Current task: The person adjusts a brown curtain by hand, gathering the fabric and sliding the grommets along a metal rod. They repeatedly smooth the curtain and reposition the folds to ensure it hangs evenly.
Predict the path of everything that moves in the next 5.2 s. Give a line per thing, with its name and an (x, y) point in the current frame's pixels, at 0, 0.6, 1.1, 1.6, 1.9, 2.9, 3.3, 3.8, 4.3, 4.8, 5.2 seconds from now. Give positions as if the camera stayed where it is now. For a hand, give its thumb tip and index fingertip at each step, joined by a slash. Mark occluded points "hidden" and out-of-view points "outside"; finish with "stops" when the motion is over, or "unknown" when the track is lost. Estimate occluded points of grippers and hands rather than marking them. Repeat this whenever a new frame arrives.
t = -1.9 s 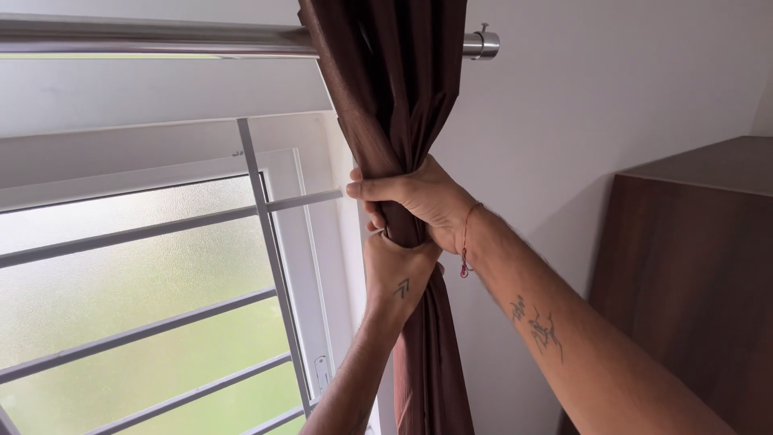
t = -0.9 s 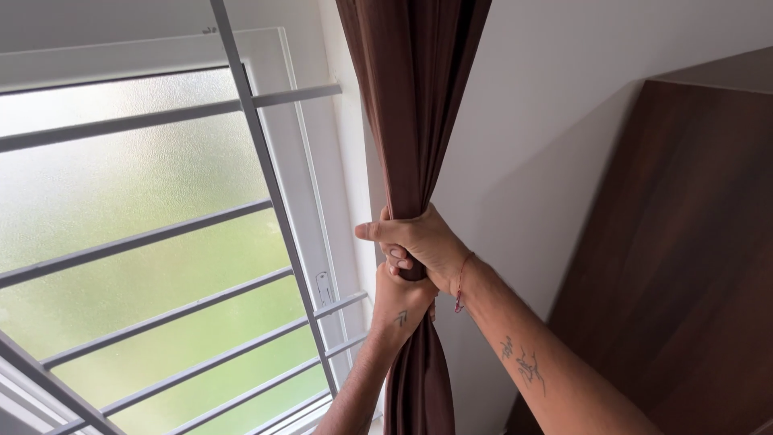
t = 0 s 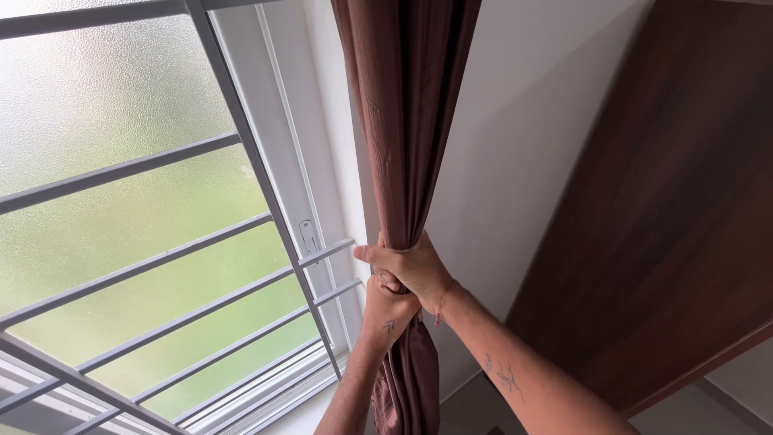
brown grommet curtain panel: (402, 187) (424, 212) (415, 177) (433, 92) (433, 92) outside (431, 30) (432, 98) (395, 101) (441, 90) (433, 87)
left hand: (422, 295)/(417, 301) (427, 335)/(424, 339) (439, 331)/(415, 283) (396, 200)/(315, 149) (377, 150)/(312, 103) (357, 66)/(310, 8) (405, 71)/(349, 13) (332, 146)/(316, 102) (280, 154)/(283, 120) (461, 202)/(369, 48) (446, 192)/(379, 71)
right hand: (358, 250)/(391, 263) (382, 298)/(406, 310) (387, 307)/(393, 298) (587, 55)/(542, 54) (538, 63)/(484, 60) (505, 29)/(480, 19) (494, 27)/(466, 15) (398, 88)/(474, 31) (314, 126)/(391, 50) (414, 75)/(518, 22) (442, 89)/(457, 135)

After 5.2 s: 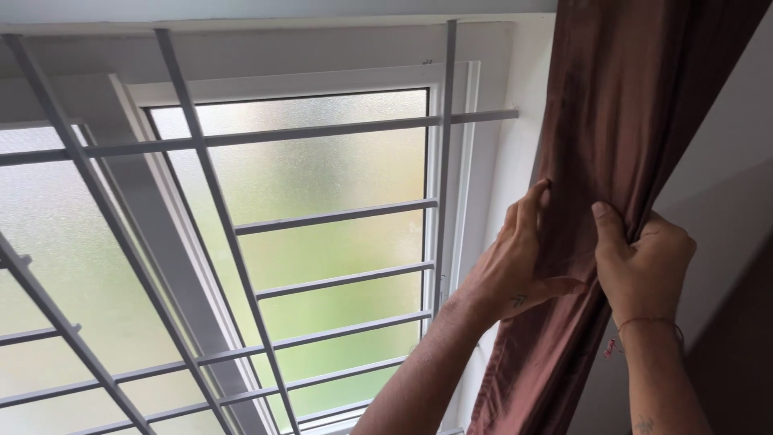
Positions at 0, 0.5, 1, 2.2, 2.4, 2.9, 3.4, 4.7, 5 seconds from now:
brown grommet curtain panel: (592, 205) (597, 246) (631, 257) (471, 182) (469, 161) (373, 136) (306, 133) (145, 180) (100, 167)
left hand: (584, 297)/(539, 180) (565, 274)/(547, 189) (584, 178)/(593, 119) (317, 82)/(341, 54) (277, 81)/(304, 62) (102, 46)/(145, 36) outside/(8, 36) outside outside
right hand: (597, 205)/(604, 247) (617, 167)/(674, 161) (602, 159)/(623, 171) (561, 49)/(631, 4) (589, 8)/outside outside/(480, 10) outside/(424, 36) outside outside

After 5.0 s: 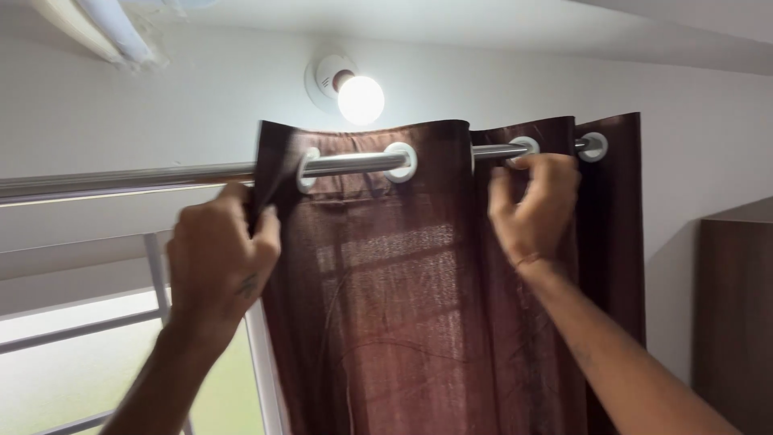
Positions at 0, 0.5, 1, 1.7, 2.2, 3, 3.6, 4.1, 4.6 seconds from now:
brown grommet curtain panel: (457, 284) (464, 278) (448, 279) (458, 286) (431, 296) (424, 298) (415, 294) (417, 286) (411, 296)
left hand: (270, 210)/(260, 210) (345, 226)/(330, 174) (332, 239)/(306, 196) (321, 217)/(236, 199) (274, 210)/(153, 194) (306, 250)/(309, 204) (310, 252)/(311, 237) (344, 277)/(335, 236) (331, 274)/(309, 218)
right hand: (497, 171)/(519, 170) (541, 170)/(545, 172) (529, 165)/(531, 158) (515, 158)/(525, 161) (506, 167)/(526, 155) (500, 162)/(522, 146) (573, 178)/(614, 170) (572, 159)/(592, 158) (528, 157)/(524, 161)

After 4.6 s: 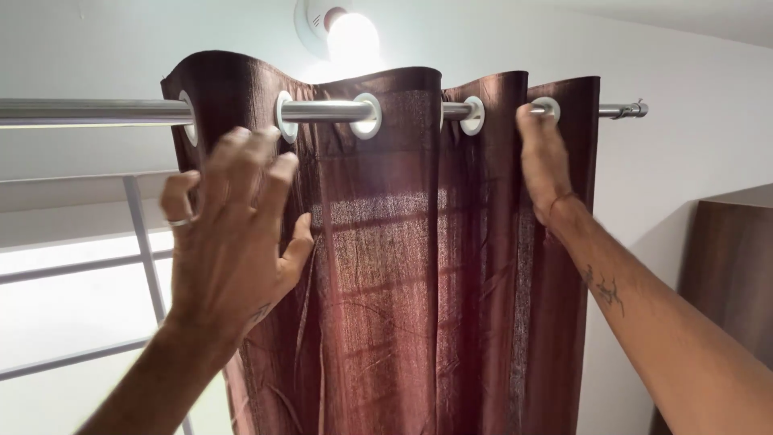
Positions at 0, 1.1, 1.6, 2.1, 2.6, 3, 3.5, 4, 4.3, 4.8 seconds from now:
brown grommet curtain panel: (393, 254) (403, 214) (410, 199) (434, 208) outside stops
left hand: (303, 224)/(278, 161) (191, 162)/(173, 172) (180, 182)/(170, 164) (232, 164)/(157, 150) (157, 200)/(119, 174) outside unknown
right hand: (527, 110)/(521, 116) (583, 142)/(566, 148) (617, 131)/(614, 115) (614, 91)/(613, 104) (420, 112)/(432, 105) (147, 164)/(171, 135) outside outside outside outside

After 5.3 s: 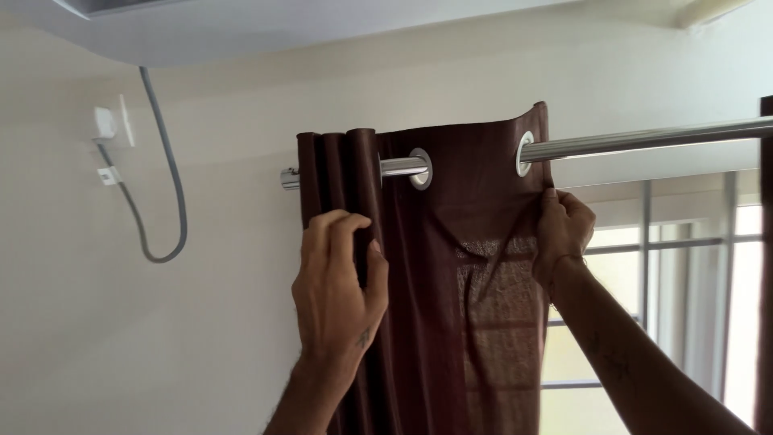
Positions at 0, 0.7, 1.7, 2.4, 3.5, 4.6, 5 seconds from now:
brown grommet curtain panel: (767, 266) (767, 266) (767, 266) (767, 266) (767, 266) (767, 266) outside
brown grommet curtain panel: (429, 278) (467, 274) (432, 260) (444, 252) (474, 254) (436, 259) (439, 257)
left hand: (374, 243)/(369, 231) (418, 230)/(361, 182) (502, 218)/(452, 164) (526, 199)/(474, 148) (423, 201)/(373, 157) (466, 236)/(429, 174) (475, 221)/(432, 168)
right hand: (550, 193)/(537, 194) (671, 193)/(657, 195) (584, 142)/(608, 98) (629, 138)/(629, 112) (503, 165)/(499, 131) (566, 158)/(574, 132) (703, 127)/(729, 130)

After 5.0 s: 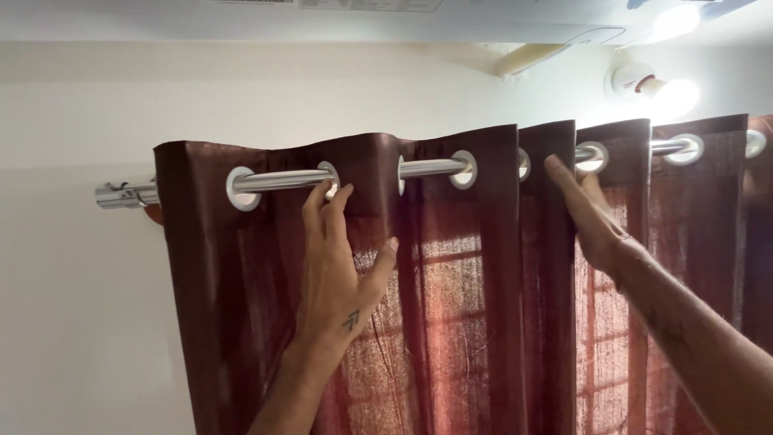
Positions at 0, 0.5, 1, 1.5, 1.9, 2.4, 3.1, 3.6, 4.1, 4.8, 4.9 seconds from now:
brown grommet curtain panel: (652, 278) (682, 278) (703, 269) (712, 271) (688, 275) (688, 275) (688, 275) (688, 275) (741, 280) (740, 296) (743, 297)
brown grommet curtain panel: (350, 284) (356, 281) (361, 280) (362, 276) (374, 280) (390, 289) (396, 299) (419, 282) (418, 273) stops
left hand: (394, 243)/(346, 189) (408, 246)/(354, 190) (426, 247)/(370, 185) (406, 243)/(372, 198) (438, 266)/(407, 199) (297, 237)/(264, 210) (311, 261)/(275, 210) (322, 258)/(295, 217) (396, 262)/(380, 229) (441, 288)/(423, 250) (441, 290)/(421, 254)
right hand: (559, 161)/(569, 166) (559, 173)/(536, 187) (593, 171)/(654, 165) (608, 182)/(600, 159) (522, 183)/(516, 160) (483, 176)/(495, 160) (413, 226)/(412, 191) (571, 185)/(583, 175) (633, 179)/(645, 175) (675, 207)/(705, 195) (666, 222)/(701, 190)

